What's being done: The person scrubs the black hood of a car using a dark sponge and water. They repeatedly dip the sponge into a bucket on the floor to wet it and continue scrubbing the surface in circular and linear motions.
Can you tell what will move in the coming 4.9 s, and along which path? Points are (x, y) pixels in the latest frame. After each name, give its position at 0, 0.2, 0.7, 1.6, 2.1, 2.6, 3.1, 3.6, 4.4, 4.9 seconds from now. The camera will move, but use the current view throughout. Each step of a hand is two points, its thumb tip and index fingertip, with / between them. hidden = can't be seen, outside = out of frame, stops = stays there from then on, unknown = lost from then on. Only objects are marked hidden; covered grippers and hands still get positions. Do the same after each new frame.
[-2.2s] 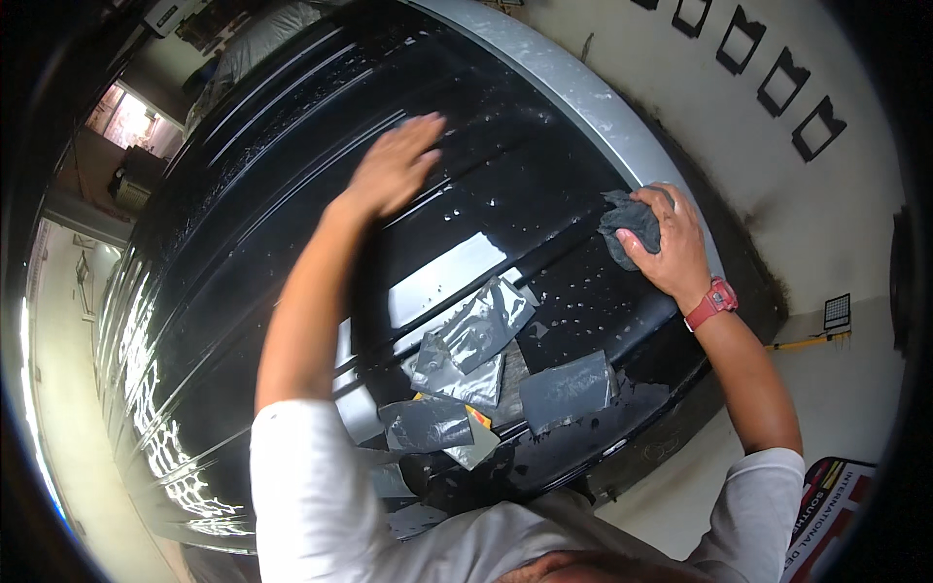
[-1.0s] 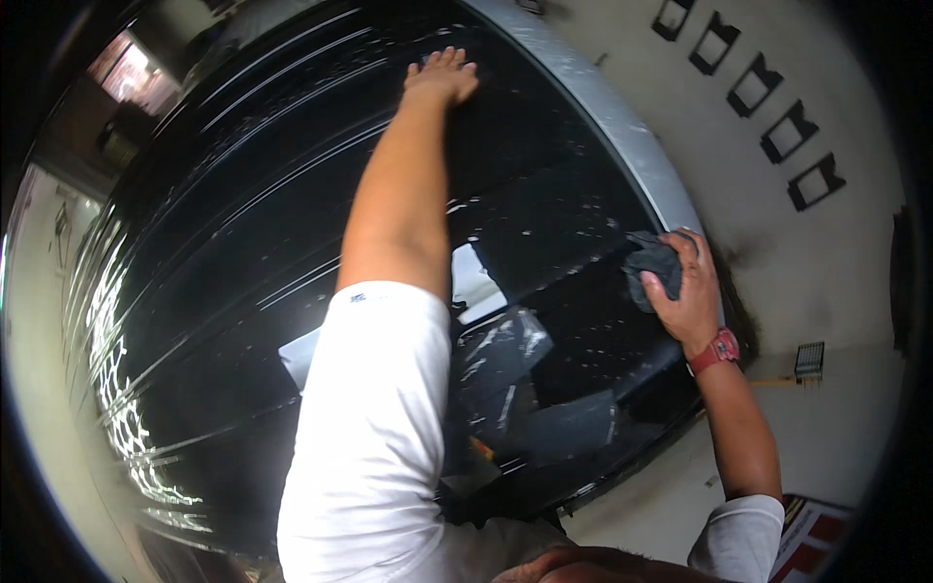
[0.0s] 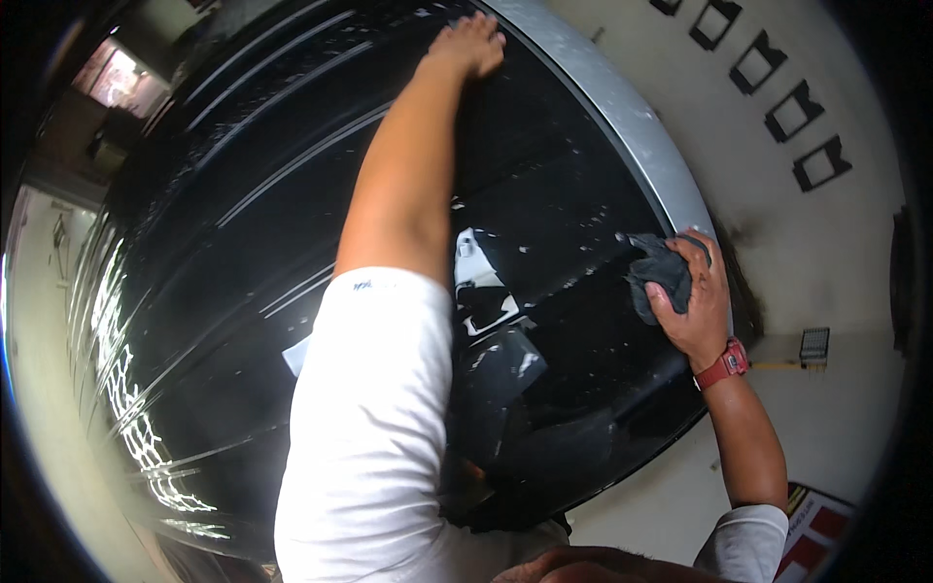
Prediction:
dark gray cloth: (657, 274) (668, 275) (651, 269) (656, 271) (659, 271) (664, 274) (657, 275) (681, 262) (678, 266) (657, 262)
small gray sanding pad: (381, 84) (372, 95) (467, 48) hidden hidden hidden (467, 45) (230, 137) (302, 109) (364, 93)
left hand: (493, 38)/(482, 17) (361, 107)/(373, 89) (482, 56)/(482, 50) (465, 71)/(464, 53) (200, 215)/(210, 199) (389, 86)/(395, 77) (466, 57)/(466, 39) (260, 138)/(257, 115) (196, 207)/(212, 190) (347, 95)/(361, 97)
right hand: (653, 285)/(674, 242) (663, 283)/(683, 247) (656, 284)/(676, 245) (656, 280)/(676, 241) (658, 276)/(676, 241) (661, 278)/(681, 242) (654, 286)/(675, 244) (676, 274)/(692, 233) (675, 272)/(691, 235) (660, 270)/(678, 233)

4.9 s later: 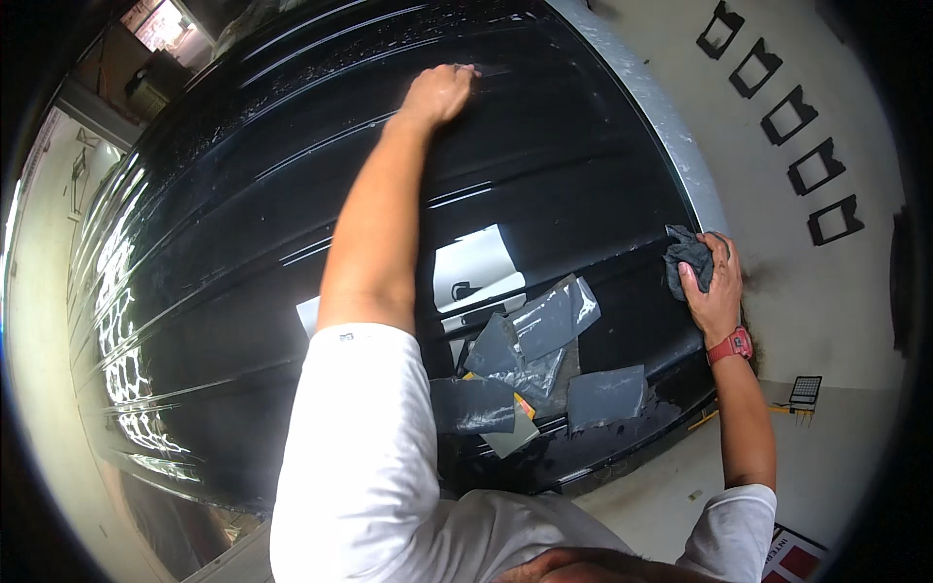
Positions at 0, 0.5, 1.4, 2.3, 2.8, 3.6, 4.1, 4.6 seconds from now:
dark gray cloth: (687, 259) (689, 269) (683, 259) (685, 266) (683, 261) (692, 256) (428, 180) (675, 232)
small gray sanding pad: (466, 71) hidden hidden (424, 171) (495, 146) (280, 233) hidden hidden
left hand: (456, 69)/(460, 75) (459, 66)/(463, 67) (285, 199)/(279, 169) (412, 180)/(426, 174) (496, 159)/(509, 148) (287, 241)/(293, 221) (429, 213)/(424, 172) (307, 203)/(286, 178)
right hand: (688, 266)/(706, 238) (684, 274)/(704, 245) (683, 262)/(702, 236) (678, 267)/(699, 243) (680, 266)/(701, 241) (682, 258)/(696, 238) (430, 189)/(448, 152) (663, 233)/(685, 205)

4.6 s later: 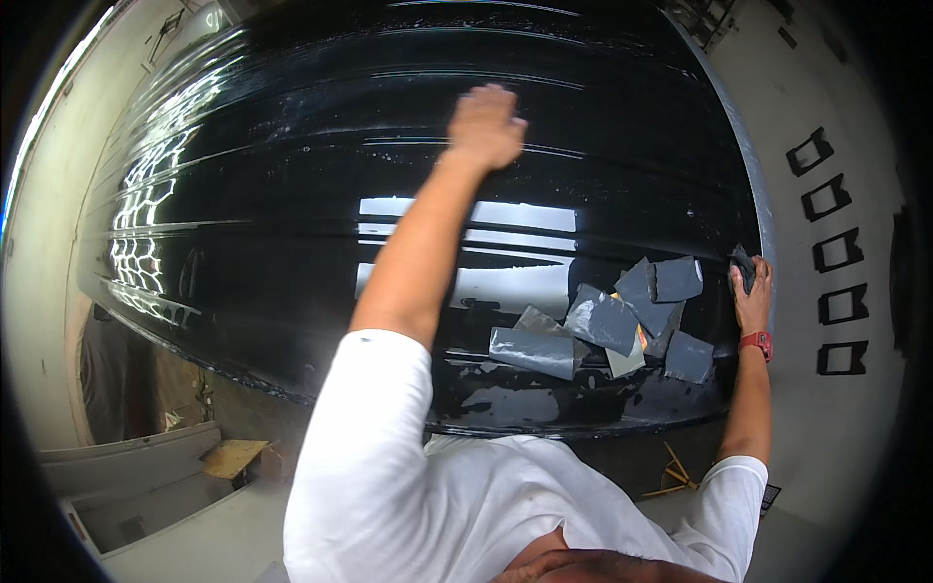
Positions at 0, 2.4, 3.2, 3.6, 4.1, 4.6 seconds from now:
dark gray cloth: (742, 268) (746, 284) (753, 291) (746, 284) (739, 279) (740, 272)
left hand: (492, 115)/(477, 87) (571, 71)/(566, 72) (479, 45)/(470, 29) (619, 77)/(612, 56) (723, 152)/(719, 127) (522, 99)/(522, 76)
right hand: (735, 264)/(753, 252) (739, 284)/(758, 269) (748, 294)/(764, 279) (738, 290)/(756, 278) (729, 283)/(749, 271) (733, 275)/(750, 265)

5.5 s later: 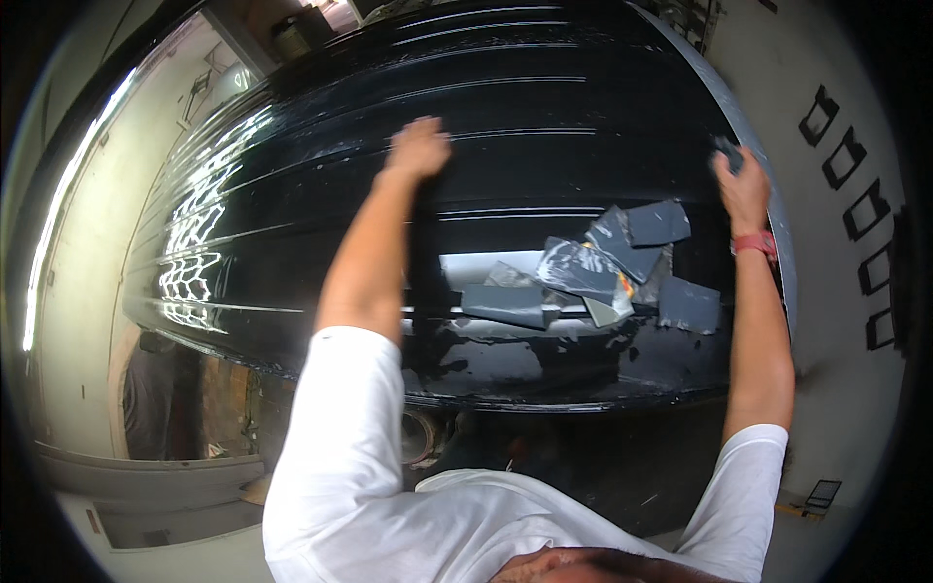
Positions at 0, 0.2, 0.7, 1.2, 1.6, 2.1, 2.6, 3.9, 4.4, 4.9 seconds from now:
dark gray cloth: (727, 154) (487, 100) (510, 144) (508, 146) (504, 143) (513, 143) (498, 136) (508, 147) stops
small gray sanding pad: hidden hidden (385, 101) (281, 141) (278, 138) (405, 66) (482, 60) (243, 181) (303, 250) (299, 260)
left hand: (443, 138)/(435, 122) (533, 128)/(529, 109) (407, 118)/(398, 106) (299, 140)/(293, 133) (302, 128)/(293, 123) (417, 76)/(414, 65) (480, 70)/(477, 58) (243, 195)/(248, 175) (315, 278)/(309, 245) (316, 288)/(311, 254)
right hand: (711, 159)/(718, 151) (503, 106)/(515, 86) (523, 156)/(543, 131) (527, 154)/(546, 131) (525, 158)/(545, 133) (530, 162)/(549, 136) (520, 158)/(537, 131) (518, 160)/(534, 136) (502, 95)/(520, 68) (382, 112)/(387, 96)

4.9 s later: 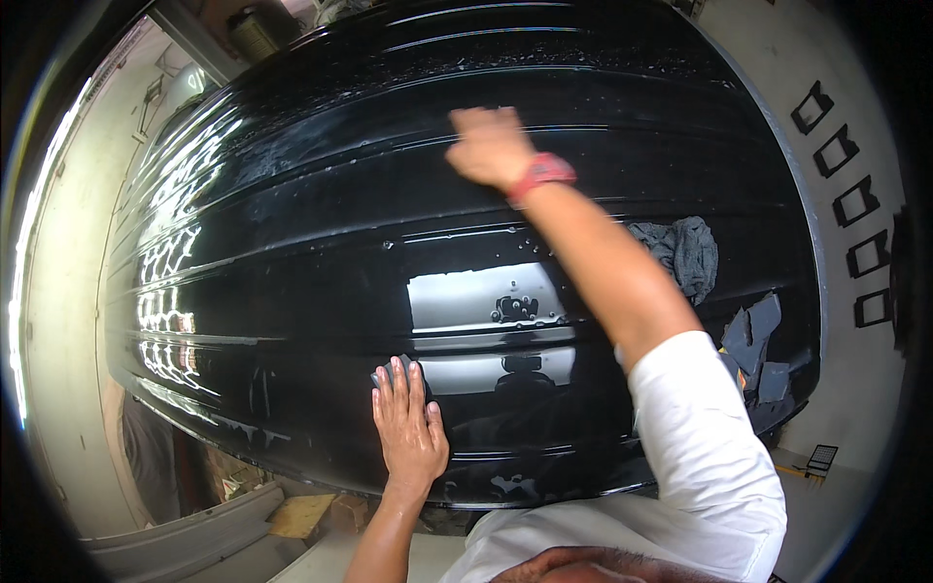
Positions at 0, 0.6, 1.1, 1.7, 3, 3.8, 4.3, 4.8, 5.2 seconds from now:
dark gray cloth: (681, 255) (681, 255) (657, 264) (718, 229) (769, 434) (811, 462) (810, 328) (817, 332) (823, 336)
small gray sanding pad: (395, 373) (398, 371) (397, 361) (373, 533) (435, 514) hidden hidden hidden hidden
curled gray sandpaper sheet: (668, 421) (668, 421) (668, 421) (668, 421) (668, 421) (668, 421) (668, 421) (669, 398) (670, 392)
left hand: (429, 407)/(412, 364) (427, 402)/(410, 361) (415, 386)/(403, 351) (368, 550)/(349, 528) (426, 519)/(428, 513) (404, 530)/(406, 522) (586, 490)/(586, 463) (656, 414)/(654, 391) (665, 395)/(658, 363)
right hand: (466, 146)/(463, 120) (492, 124)/(494, 102) (635, 283)/(631, 229) (696, 203)/(696, 191) (792, 431)/(791, 402) (836, 447)/(845, 431) (814, 310)/(825, 286) (818, 332)/(814, 316) (771, 376)/(776, 351)

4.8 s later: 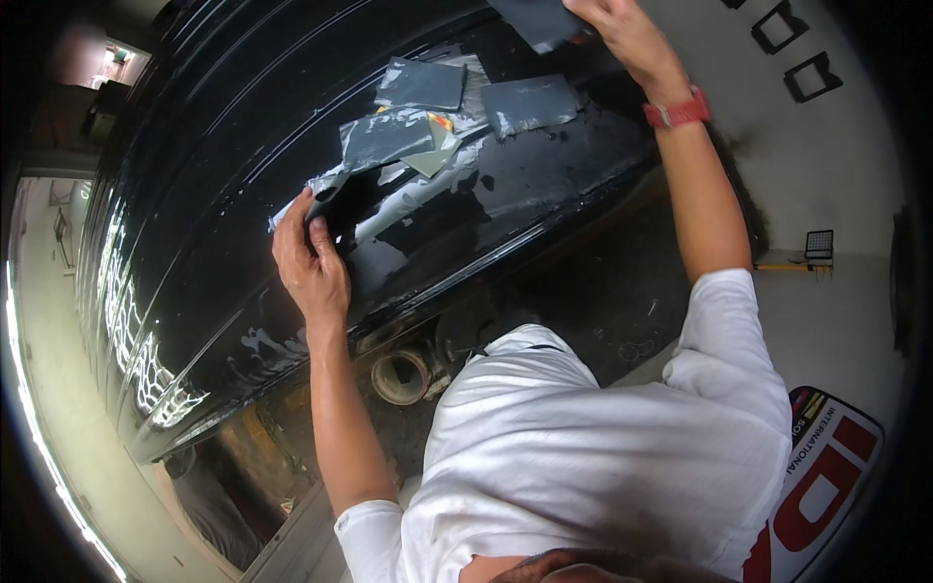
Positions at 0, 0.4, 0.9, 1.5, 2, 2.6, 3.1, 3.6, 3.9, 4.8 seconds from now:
curled gray sandpaper sheet: (324, 192) (293, 185) (337, 142) (322, 143) (260, 203) (238, 238) (253, 207) (223, 266) stops
bunch of gray sandpaper sheets: (430, 105) (430, 105) (413, 104) (425, 87) (385, 136) (263, 188) (290, 176) (485, 63) (427, 110) (474, 32)
left hand: (317, 215)/(308, 195) (258, 192)/(279, 170) (357, 162)/(318, 126) (340, 162)/(319, 136) (277, 195)/(265, 177) (213, 227)/(234, 202) (260, 188)/(270, 177) (228, 250)/(233, 240) (229, 253)/(234, 244) (230, 257)/(237, 247)
right hand: (555, 5)/outside (547, 102)/(538, 72) (457, 90)/(450, 60) (461, 48)/(447, 27) (396, 113)/(380, 84) (271, 181)/(271, 152) (267, 151)/(271, 130) (467, 29)/(457, 26) (449, 102)/(461, 56) outside

